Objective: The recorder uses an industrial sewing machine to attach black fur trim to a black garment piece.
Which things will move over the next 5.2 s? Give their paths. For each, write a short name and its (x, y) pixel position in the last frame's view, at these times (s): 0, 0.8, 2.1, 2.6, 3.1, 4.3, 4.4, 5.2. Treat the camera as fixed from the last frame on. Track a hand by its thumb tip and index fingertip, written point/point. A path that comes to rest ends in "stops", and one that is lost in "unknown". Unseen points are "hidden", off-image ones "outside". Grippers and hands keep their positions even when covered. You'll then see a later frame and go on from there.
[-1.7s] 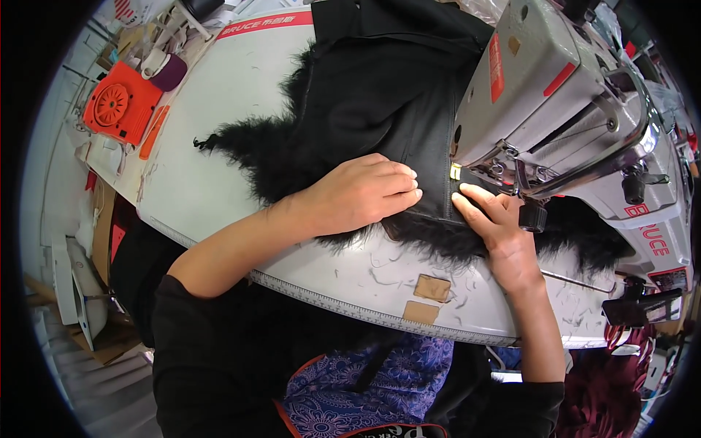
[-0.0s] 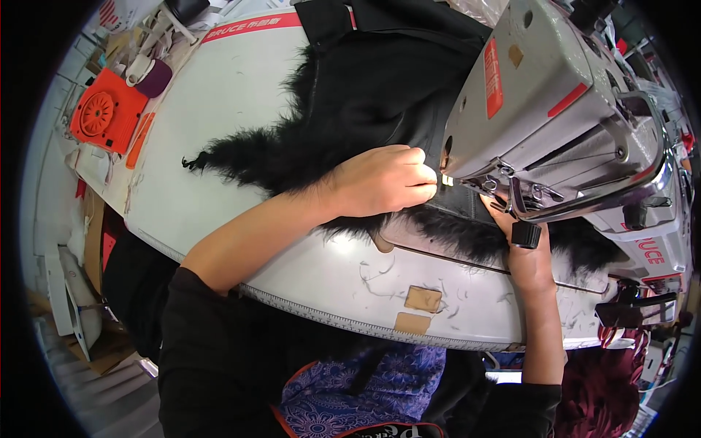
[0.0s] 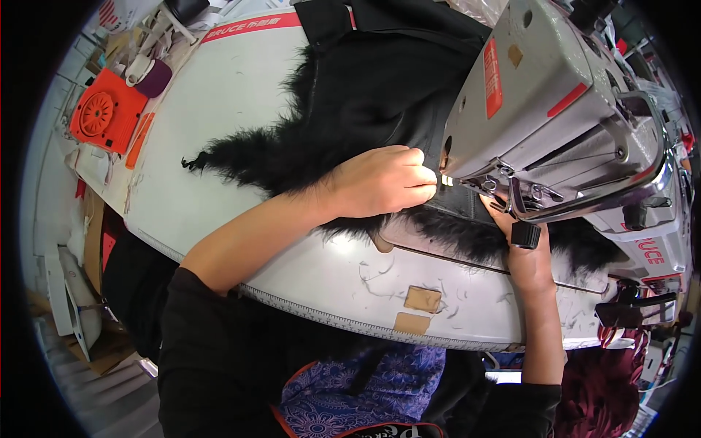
black garment with fur trim: (372, 115) (373, 113) (373, 108) (375, 121) (382, 113) (370, 141) (373, 147) (393, 121)
left hand: (410, 199)/(428, 189) (415, 196)/(421, 189) (419, 189)/(437, 181) (413, 219)/(434, 207) (380, 193)/(420, 194) (398, 283)/(401, 270) (429, 284)/(444, 267) (471, 158)/(485, 164)
right hand: (503, 220)/(489, 202) (495, 224)/(467, 194) (484, 219)/(460, 184) (492, 227)/(473, 199) (465, 250)/(458, 216) (473, 243)/(472, 225) (478, 240)/(477, 225) (495, 240)/(496, 222)

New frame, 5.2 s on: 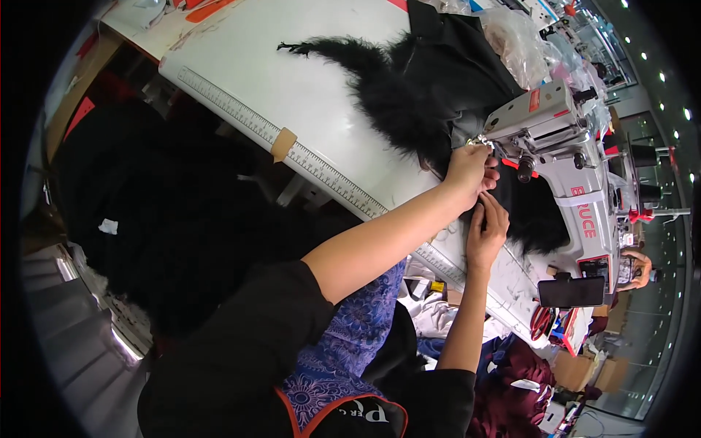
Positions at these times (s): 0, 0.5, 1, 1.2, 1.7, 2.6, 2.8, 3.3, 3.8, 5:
red-handled scissors: (541, 321) (541, 321) (541, 321) (541, 321) (541, 321) (539, 316) (539, 311) (511, 364) (465, 315) (534, 329)
left hand: (487, 143)/(494, 151) (492, 147)/(490, 152) (476, 144)/(480, 144) (479, 142)/(477, 146) (404, 269)/(407, 268) (471, 235)/(483, 234) (469, 233)/(480, 233) (476, 245)/(482, 243) (471, 250)/(481, 252) (462, 143)/(443, 137)
right hand: (479, 206)/(483, 195) (480, 209)/(483, 199) (480, 208)/(483, 198) (475, 206)/(478, 196) (444, 200)/(433, 190) (530, 323)/(540, 322) (531, 314)/(544, 309) (497, 357)/(508, 357) (442, 341)/(431, 290) (538, 321)/(543, 323)

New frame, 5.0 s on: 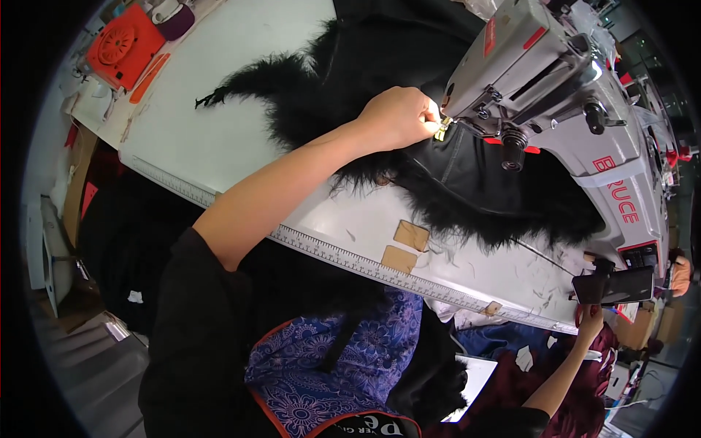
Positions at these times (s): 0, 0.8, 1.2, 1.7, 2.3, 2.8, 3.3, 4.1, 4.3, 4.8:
left hand: (437, 126)/(409, 126) (441, 144)/(434, 144) (439, 142)/(425, 144) (440, 137)/(428, 143) (444, 146)/(433, 150) (442, 136)/(432, 142) (442, 139)/(431, 144) (441, 137)/(431, 141) (441, 138)/(431, 139) (439, 130)/(434, 128)
right hand: (586, 302)/(593, 302) (473, 169)/(478, 160) (470, 165)/(470, 154) (474, 172)/(476, 161) (477, 175)/(475, 163) (469, 168)/(467, 156) (465, 168)/(463, 156) (456, 164)/(461, 153) (458, 164)/(463, 154) (461, 163)/(467, 164)

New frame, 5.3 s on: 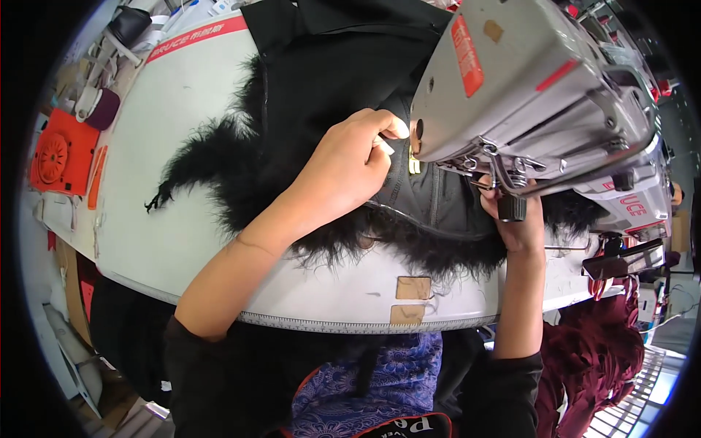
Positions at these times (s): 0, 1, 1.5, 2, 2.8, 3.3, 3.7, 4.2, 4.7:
black garment with fur trim: (323, 115) (331, 123) (329, 134) (330, 118) (326, 123) (332, 125) (329, 125) (330, 121) (327, 119)
left hand: (385, 149)/(396, 139) (362, 210)/(373, 200) (363, 235)/(378, 213) (368, 202)/(389, 180) (360, 209)/(383, 193) (354, 210)/(369, 194) (357, 212)/(374, 195) (352, 207)/(367, 191) (353, 204)/(366, 189)
right hand: (507, 173)/(492, 165) (440, 205)/(454, 166) (453, 215)/(431, 203) (448, 217)/(434, 191) (445, 215)/(418, 195) (442, 216)/(424, 199) (446, 220)/(420, 196) (444, 218)/(412, 192) (440, 213)/(412, 188)

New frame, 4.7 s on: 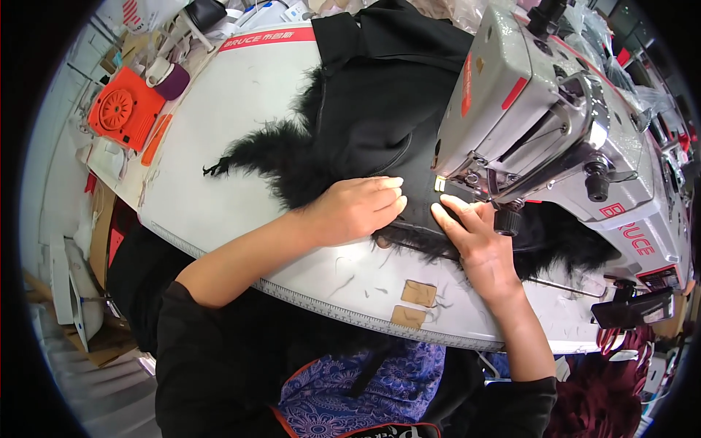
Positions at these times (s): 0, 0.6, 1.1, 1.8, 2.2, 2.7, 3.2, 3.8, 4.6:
black garment with fur trim: (375, 134) (377, 131) (383, 125) (383, 124) (384, 123) (385, 123) (384, 127) (379, 122) (391, 136)
left hand: (385, 212)/(399, 200) (396, 209)/(415, 197) (414, 193)/(428, 186) (415, 196)/(429, 184) (416, 195)/(430, 186) (415, 194)/(427, 183) (404, 212)/(426, 199) (407, 199)/(423, 188) (409, 161)/(428, 156)
right hand: (462, 235)/(440, 207) (476, 236)/(454, 206) (492, 230)/(464, 196) (477, 224)/(455, 193) (479, 224)/(457, 194) (479, 222)/(459, 194) (478, 232)/(456, 208) (478, 235)/(452, 203) (468, 247)/(484, 216)

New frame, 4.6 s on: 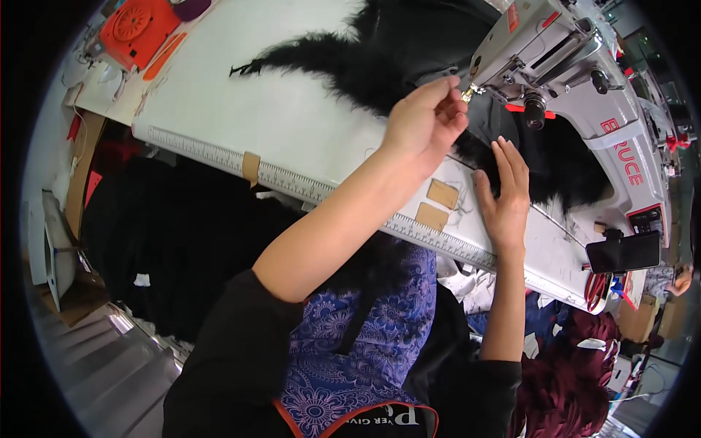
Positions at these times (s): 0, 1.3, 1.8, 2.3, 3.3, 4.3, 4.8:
black garment with fur trim: (422, 66) (413, 65) (420, 67) (416, 58) (522, 113) (555, 141) (555, 141)
red-handled scissors: (596, 288) (596, 288) (596, 288) (596, 288) (596, 288) (596, 288) (588, 264)
left hand: (447, 78)/(460, 79) (486, 99)/(490, 105) (487, 98)/(489, 103) (455, 89)/(458, 101) (438, 172)/(422, 174) (436, 201)/(451, 201) (451, 200)/(456, 200)
right hand: (479, 173)/(495, 146) (492, 179)/(499, 153) (491, 179)/(498, 154) (479, 175)/(485, 149) (464, 161)/(473, 141) (561, 278)/(561, 267) (579, 272)/(590, 272)

